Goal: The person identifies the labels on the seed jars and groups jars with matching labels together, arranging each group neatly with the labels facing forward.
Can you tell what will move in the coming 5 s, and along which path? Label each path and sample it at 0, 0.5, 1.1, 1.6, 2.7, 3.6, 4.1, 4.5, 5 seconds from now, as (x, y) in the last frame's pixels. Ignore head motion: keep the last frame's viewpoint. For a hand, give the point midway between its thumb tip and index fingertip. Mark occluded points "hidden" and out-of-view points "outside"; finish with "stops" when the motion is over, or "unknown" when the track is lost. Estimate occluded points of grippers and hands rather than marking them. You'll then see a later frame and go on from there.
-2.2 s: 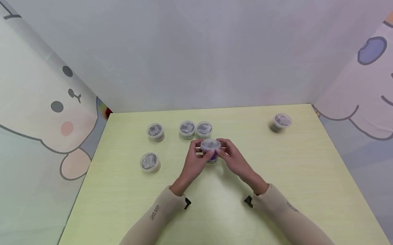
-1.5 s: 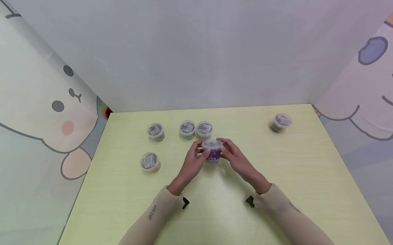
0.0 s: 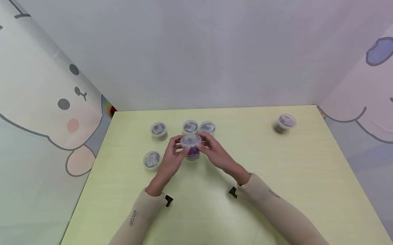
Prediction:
seed jar with purple label: (192, 146) (176, 143) (159, 138) (151, 137) (144, 131) (140, 126) (139, 126) (139, 128) (141, 130)
left hand: (186, 142) (169, 139) (152, 135) (144, 133) (137, 129) (134, 125) (133, 126) (133, 128) (134, 130)
right hand: (196, 140) (179, 136) (162, 133) (153, 131) (145, 127) (142, 124) (140, 125) (141, 127) (142, 128)

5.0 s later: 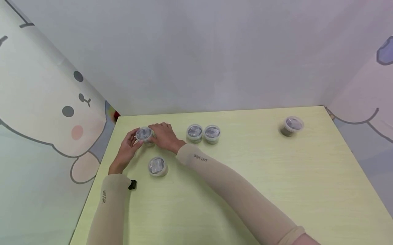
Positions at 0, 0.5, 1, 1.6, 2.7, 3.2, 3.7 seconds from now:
left hand: (138, 135) (139, 135) (139, 136) (133, 137) (145, 141) (159, 145) (174, 149)
right hand: (146, 133) (147, 134) (147, 135) (152, 131) (175, 134) (189, 135) (205, 136)

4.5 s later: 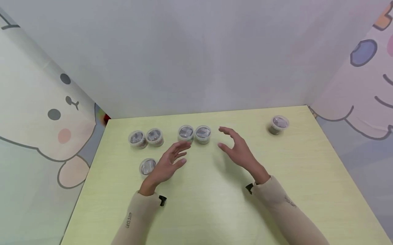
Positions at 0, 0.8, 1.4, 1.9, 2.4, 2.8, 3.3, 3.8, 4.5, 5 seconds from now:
left hand: (187, 152) (208, 153) (220, 151) (232, 150) (240, 145) (247, 141) (254, 138) (260, 135) (269, 131) (272, 130)
right hand: (220, 137) (242, 136) (259, 135) (274, 133) (287, 131) (293, 130) (295, 129) (296, 127) (296, 125) (294, 124)

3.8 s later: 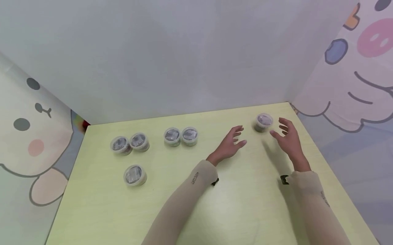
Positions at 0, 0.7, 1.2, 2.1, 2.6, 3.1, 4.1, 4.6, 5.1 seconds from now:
seed jar with red label: (263, 122) (263, 122) (263, 122) (263, 122) (263, 123) (262, 126) (245, 133) (231, 140) (223, 146)
left hand: (246, 134) (254, 129) (257, 128) (261, 127) (262, 126) (261, 129) (240, 132) (228, 138) (221, 143)
right hand: (279, 124) (280, 122) (277, 122) (274, 121) (271, 122) (269, 124) (251, 130) (236, 138) (227, 144)

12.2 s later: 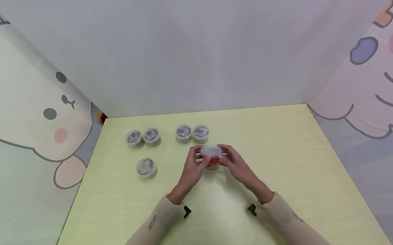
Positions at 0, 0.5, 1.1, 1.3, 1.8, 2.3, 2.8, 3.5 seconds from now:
seed jar with red label: (211, 157) (212, 158) (207, 159) (201, 158) (177, 154) (155, 157) (138, 161) (125, 164)
left hand: (208, 152) (208, 152) (203, 154) (196, 153) (171, 151) (147, 154) (129, 159) (115, 164)
right hand: (218, 152) (217, 152) (211, 154) (204, 153) (180, 149) (156, 153) (136, 158) (123, 162)

